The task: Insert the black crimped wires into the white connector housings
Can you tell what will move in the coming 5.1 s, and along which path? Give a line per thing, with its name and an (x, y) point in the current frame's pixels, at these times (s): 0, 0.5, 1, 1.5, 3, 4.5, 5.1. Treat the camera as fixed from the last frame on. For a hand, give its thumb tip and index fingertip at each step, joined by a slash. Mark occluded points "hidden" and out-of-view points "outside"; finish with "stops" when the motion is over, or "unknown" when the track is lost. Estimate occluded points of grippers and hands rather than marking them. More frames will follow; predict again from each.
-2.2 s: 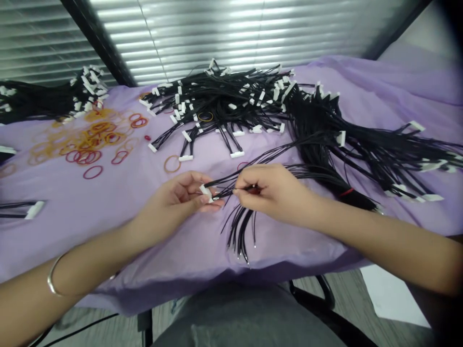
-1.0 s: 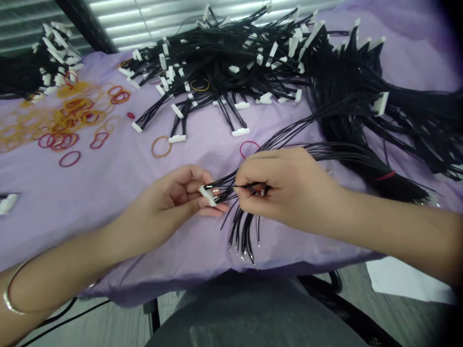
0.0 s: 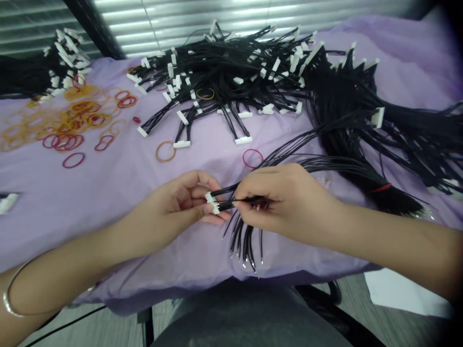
white connector housing with black wires: (213, 202) (214, 206) (216, 206) (215, 203) (213, 206) (214, 210) (215, 213)
left hand: (220, 207)/(222, 194) (224, 208)/(226, 192) (224, 210)/(230, 175) (223, 205)/(232, 186) (226, 208)/(226, 201) (223, 215)/(227, 208) (224, 217)/(225, 211)
right hand: (238, 205)/(243, 210) (231, 204)/(230, 210) (232, 203)/(229, 211) (249, 188)/(235, 194) (241, 193)/(240, 200) (236, 204)/(236, 211) (231, 208)/(232, 215)

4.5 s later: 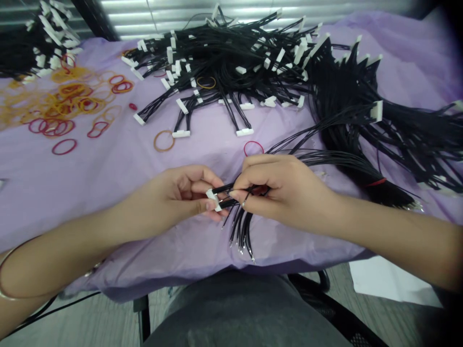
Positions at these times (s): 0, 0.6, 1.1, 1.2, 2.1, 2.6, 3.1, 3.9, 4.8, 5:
white connector housing with black wires: (213, 200) (215, 202) (209, 198) (213, 203) (212, 199) (212, 195) (203, 177) (199, 168) stops
bunch of loose black crimped wires: (242, 224) (242, 225) (239, 220) (243, 228) (243, 225) (242, 228) (243, 210) (250, 214) (246, 227) (252, 234)
left hand: (223, 205)/(227, 197) (223, 206)/(225, 200) (225, 201)/(224, 195) (224, 202)/(224, 197) (224, 201)/(232, 196) (224, 200)/(227, 189) (214, 179)/(214, 162) (211, 170)/(209, 157) stops
right hand: (236, 194)/(236, 201) (231, 198)/(231, 205) (240, 192)/(243, 200) (240, 195)/(241, 202) (232, 203)/(232, 207) (234, 194)/(227, 192) (246, 219)/(219, 198) (248, 194)/(252, 197) (242, 224)/(244, 220) (247, 226)/(257, 228)

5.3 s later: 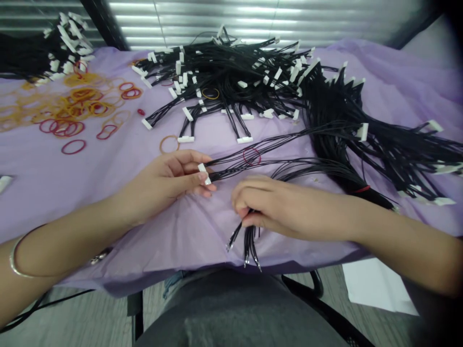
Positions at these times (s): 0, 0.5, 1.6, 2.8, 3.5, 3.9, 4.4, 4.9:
white connector housing with black wires: (204, 173) (207, 177) (213, 192) (213, 193) (216, 193) (217, 192) (217, 193) (212, 189)
bunch of loose black crimped wires: (248, 229) (248, 225) (250, 224) (248, 223) (246, 225) (245, 221) (245, 224) (247, 219)
left hand: (214, 175)/(215, 163) (216, 179)/(218, 167) (221, 193)/(227, 185) (222, 195)/(230, 185) (224, 198)/(237, 191) (223, 197)/(230, 197) (227, 204)/(224, 198) (222, 191)/(217, 180)
right hand: (242, 220)/(246, 222) (241, 206)/(240, 211) (239, 188)/(242, 191) (230, 188)/(233, 194) (234, 192)/(237, 198) (225, 190)/(228, 197) (222, 189)/(229, 196) (240, 185)/(236, 190)

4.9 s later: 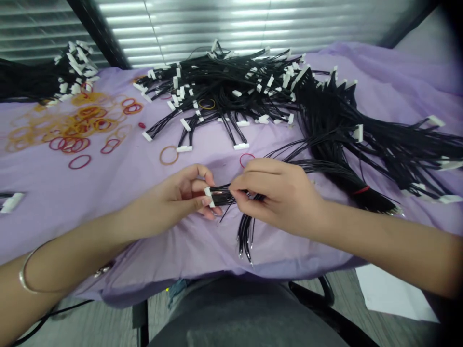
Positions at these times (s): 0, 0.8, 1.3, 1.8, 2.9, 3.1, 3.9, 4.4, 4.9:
white connector housing with black wires: (210, 198) (207, 187) (207, 193) (210, 196) (211, 196) (211, 197) (212, 197) (215, 199) (208, 184)
bunch of loose black crimped wires: (245, 226) (242, 225) (241, 218) (242, 217) (241, 218) (241, 219) (241, 218) (240, 219) (252, 232)
left hand: (220, 199)/(214, 188) (215, 192)/(212, 176) (217, 196)/(213, 185) (220, 198)/(216, 191) (221, 199)/(217, 192) (220, 199)/(218, 193) (222, 200)/(218, 193) (221, 202)/(228, 179) (215, 192)/(220, 175)
right hand: (236, 192)/(234, 197) (232, 203)/(225, 195) (236, 189)/(237, 191) (228, 186)/(231, 191) (232, 186)/(233, 190) (229, 185)/(233, 189) (229, 187)/(232, 189) (234, 186)/(232, 188) (250, 218)/(254, 219)

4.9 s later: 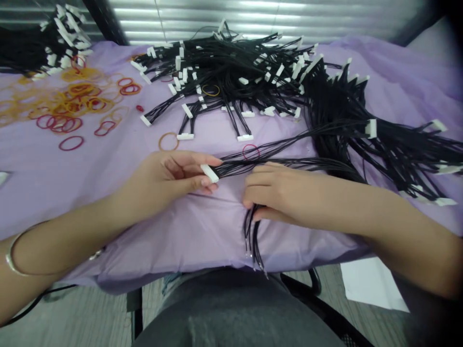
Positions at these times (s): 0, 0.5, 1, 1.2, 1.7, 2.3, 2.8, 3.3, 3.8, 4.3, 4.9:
white connector housing with black wires: (210, 173) (210, 173) (205, 187) (204, 184) (205, 184) (205, 185) (206, 188) stops
left hand: (216, 181)/(222, 164) (213, 179)/(219, 175) (216, 187)/(212, 180) (215, 188)/(210, 179) (214, 186)/(209, 177) (216, 188)/(211, 179) (218, 190)/(212, 180) (217, 191)/(212, 182) (219, 190)/(212, 181) stops
right hand: (250, 210)/(254, 211) (249, 208)/(256, 210) (235, 186)/(234, 193) (239, 180)/(245, 188) (241, 183)/(247, 192) (234, 186)/(239, 194) (235, 189)/(239, 196) (235, 190)/(239, 199) stops

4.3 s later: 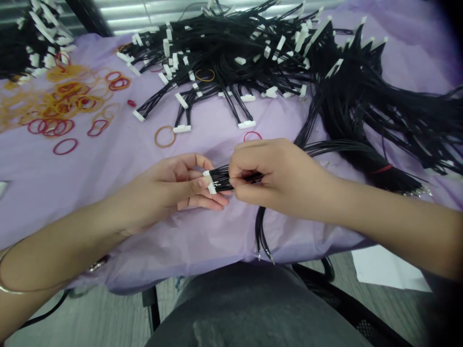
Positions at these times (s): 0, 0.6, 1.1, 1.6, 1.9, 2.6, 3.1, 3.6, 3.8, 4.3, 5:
white connector housing with black wires: (210, 182) (210, 184) (210, 184) (209, 186) (210, 185) (205, 173) (205, 175) (206, 176) (205, 177) (207, 182) (208, 183)
bunch of loose black crimped wires: (260, 219) (258, 219) (260, 220) (259, 224) (259, 227) (256, 225) (232, 207) (221, 209) (219, 204) (247, 208) (246, 209)
left hand: (220, 184)/(215, 174) (224, 186)/(217, 176) (223, 184)/(216, 178) (224, 183)/(214, 177) (225, 184)/(216, 177) (210, 173)/(214, 168) (213, 177)/(211, 167) (216, 178)/(211, 171) (215, 177)/(212, 171) (218, 183)/(212, 174) (219, 183)/(212, 175)
right hand: (238, 182)/(246, 191) (239, 184)/(246, 194) (233, 182)/(241, 194) (226, 186)/(234, 198) (224, 186)/(231, 194) (257, 212)/(265, 217) (238, 201)/(232, 207) (224, 205)/(221, 203) (223, 201)/(224, 199) (236, 178)/(242, 184) (227, 175)/(233, 180)

